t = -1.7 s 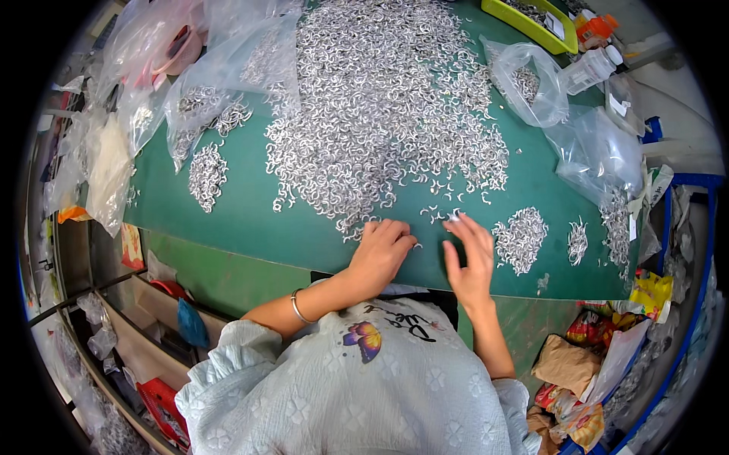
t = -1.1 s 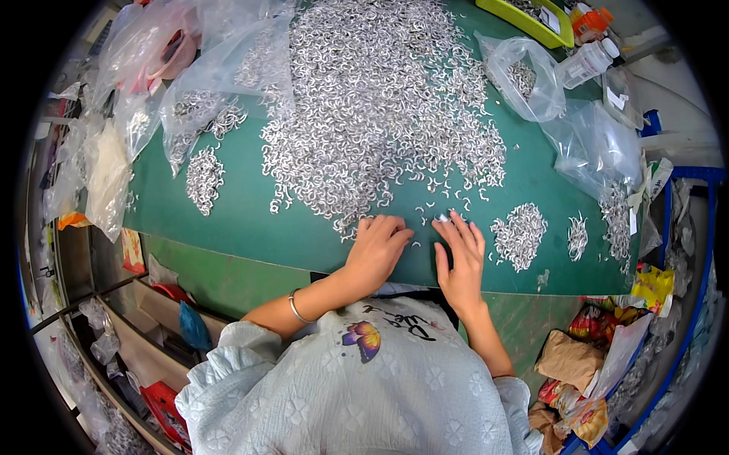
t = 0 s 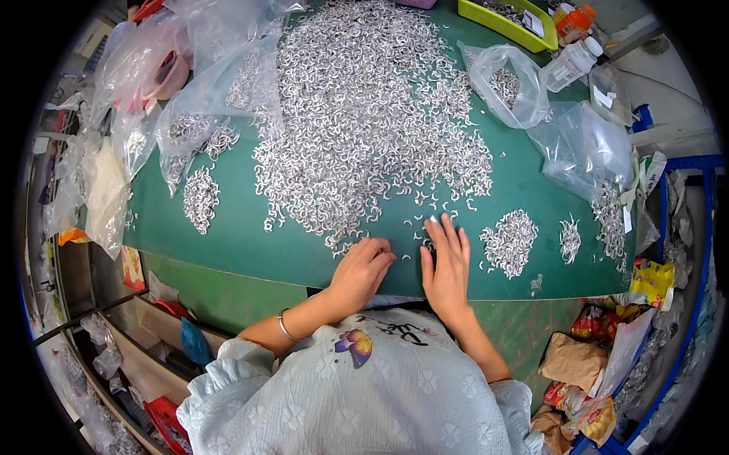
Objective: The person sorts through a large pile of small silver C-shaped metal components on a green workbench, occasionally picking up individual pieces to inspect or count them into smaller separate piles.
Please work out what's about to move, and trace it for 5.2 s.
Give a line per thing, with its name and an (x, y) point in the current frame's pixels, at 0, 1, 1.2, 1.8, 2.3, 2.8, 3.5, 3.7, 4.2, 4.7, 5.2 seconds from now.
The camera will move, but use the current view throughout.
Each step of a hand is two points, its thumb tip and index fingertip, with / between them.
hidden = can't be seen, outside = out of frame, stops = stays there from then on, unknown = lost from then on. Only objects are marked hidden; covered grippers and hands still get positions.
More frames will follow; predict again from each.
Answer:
left hand: (387, 265)/(393, 257) (393, 257)/(395, 241) (389, 262)/(390, 247) (404, 235)/(408, 215) (408, 229)/(416, 206) (403, 230)/(415, 209) (405, 227)/(417, 209) (404, 226)/(415, 211) (406, 224)/(416, 211) (406, 223)/(416, 211) (408, 217)/(417, 201)
right hand: (424, 248)/(432, 224) (412, 264)/(411, 245) (415, 262)/(416, 243) (420, 190)/(432, 166) (423, 187)/(431, 166) (421, 189)/(428, 168) (423, 193)/(424, 176) (423, 193)/(423, 177) (417, 194)/(424, 173) (423, 192)/(424, 177) (428, 186)/(428, 173)

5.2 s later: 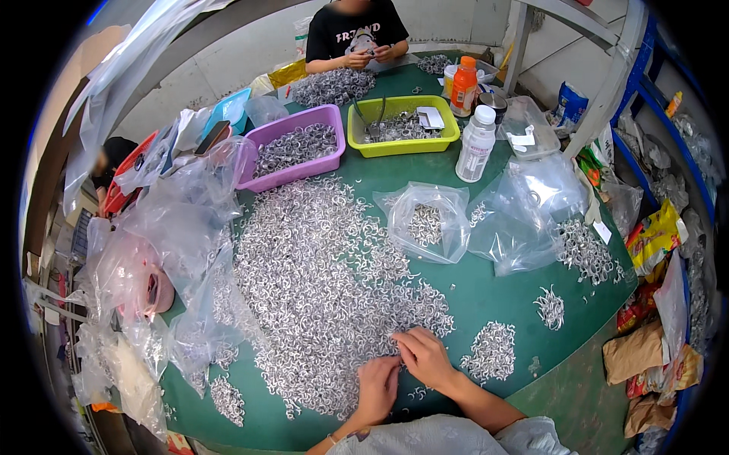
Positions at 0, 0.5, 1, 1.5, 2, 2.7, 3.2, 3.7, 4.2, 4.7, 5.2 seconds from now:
bunch of silver C-shaped pieces: hidden hidden hidden (424, 382) (424, 382) (421, 394) (411, 400) stops
left hand: (396, 371)/(397, 358) (391, 369)/(389, 362) (390, 362)/(390, 355) (406, 407)/(403, 396) (409, 406)/(406, 396) (418, 409)/(420, 398) (408, 416)/(402, 402) (403, 420)/(404, 407) (409, 415)/(401, 401) (409, 409)/(407, 402) (363, 403)/(363, 398)
right hand: (400, 346)/(394, 336) (390, 358)/(385, 350) (399, 349)/(393, 340) (443, 367)/(439, 357) (445, 380)/(436, 370) (452, 398)/(449, 385) (446, 405)/(439, 392) (431, 419)/(427, 401) (439, 393)/(443, 368) (425, 387)/(423, 364) (401, 435)/(386, 418)

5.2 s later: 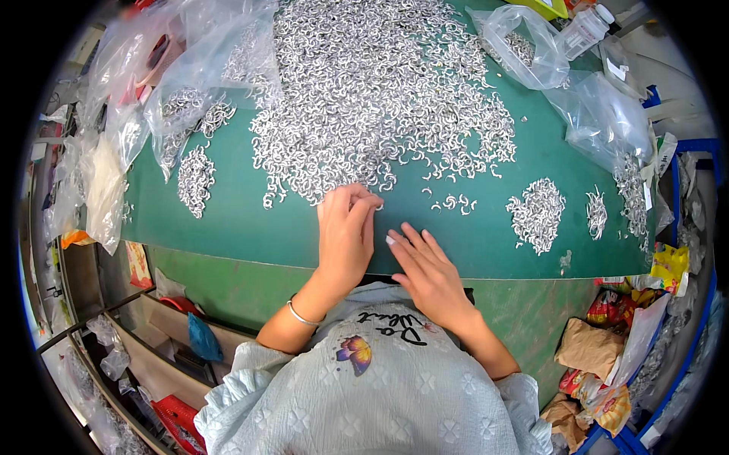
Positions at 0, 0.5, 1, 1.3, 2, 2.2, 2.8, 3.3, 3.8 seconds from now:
bunch of silver C-shaped pieces: hidden hidden hidden hidden hidden hidden (434, 203) (435, 206) (448, 207)
left hand: (373, 210)/(377, 202) (391, 229)/(398, 211) (413, 238)/(428, 218) (440, 236)/(468, 209) (421, 241)/(439, 213) (418, 233)/(433, 204) (401, 216)/(432, 183) (397, 235)/(427, 203) (450, 223)/(449, 168)
right hand: (399, 276)/(394, 241) (424, 276)/(435, 236) (437, 281)/(464, 230) (440, 264)/(488, 211) (464, 258)/(503, 211) (454, 255)/(486, 204) (447, 230)/(457, 186) (446, 226)/(456, 182) (460, 201)/(469, 155)

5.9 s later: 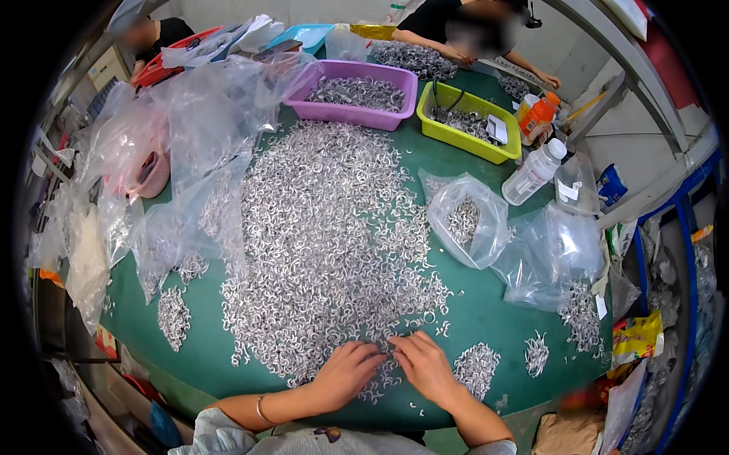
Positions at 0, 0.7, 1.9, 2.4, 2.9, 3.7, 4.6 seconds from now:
small silver metal ring: (428, 317) (428, 317) (428, 317) (428, 301) (430, 314) stops
bunch of silver C-shaped pieces: (382, 375) (382, 375) (382, 375) (382, 375) (382, 375) (369, 358) (367, 358)
left hand: (371, 376)/(385, 355) (370, 375)/(381, 358) (371, 373)/(384, 357) (377, 425)/(396, 416) unknown
right hand: (396, 355)/(391, 338) (396, 350)/(391, 335) (399, 350)/(391, 333) (426, 320)/(425, 306) (391, 400)/(400, 373) (410, 405)/(412, 386) (403, 420)/(410, 400)

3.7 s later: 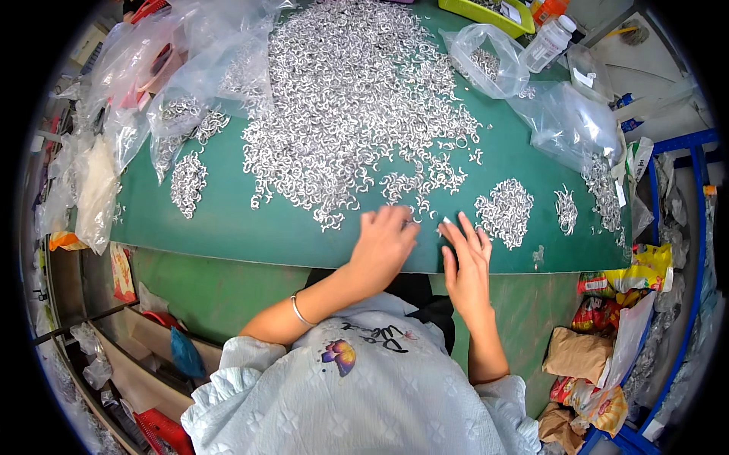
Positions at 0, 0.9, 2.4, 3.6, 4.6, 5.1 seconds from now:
left hand: (409, 244)/(419, 231) (408, 259)/(410, 251) (395, 263)/(398, 250) (379, 253)/(392, 231) (372, 244)/(389, 220) (376, 240)/(391, 218)
right hand: (447, 248)/(448, 222) (439, 271)/(447, 239) (406, 278)/(421, 224) (412, 266)/(419, 220) (421, 263)/(431, 221) (417, 248)/(430, 208)

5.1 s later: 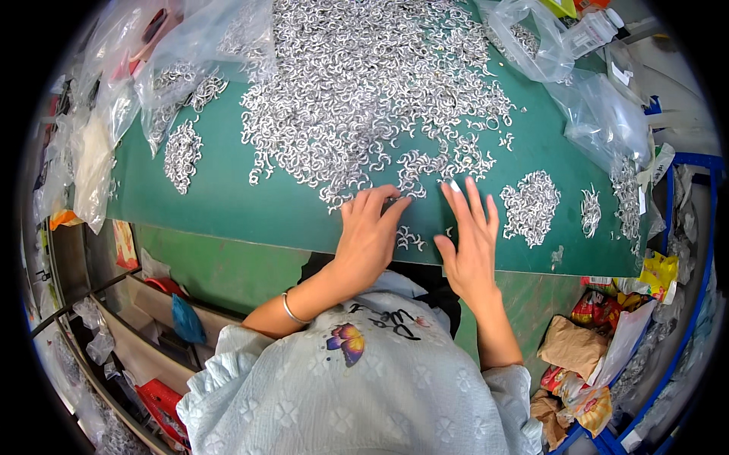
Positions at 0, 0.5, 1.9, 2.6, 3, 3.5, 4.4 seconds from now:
left hand: (388, 223)/(407, 201) (398, 222)/(411, 201) (396, 223)/(408, 203) (394, 222)/(404, 202) (396, 221)/(406, 200) (405, 224)/(417, 204) (410, 226)/(422, 206)
right hand: (433, 236)/(452, 194) (440, 219)/(459, 182) (449, 240)/(465, 199) (457, 233)/(477, 191) (454, 238)/(470, 195) (471, 222)/(486, 187) (469, 228)/(489, 189)

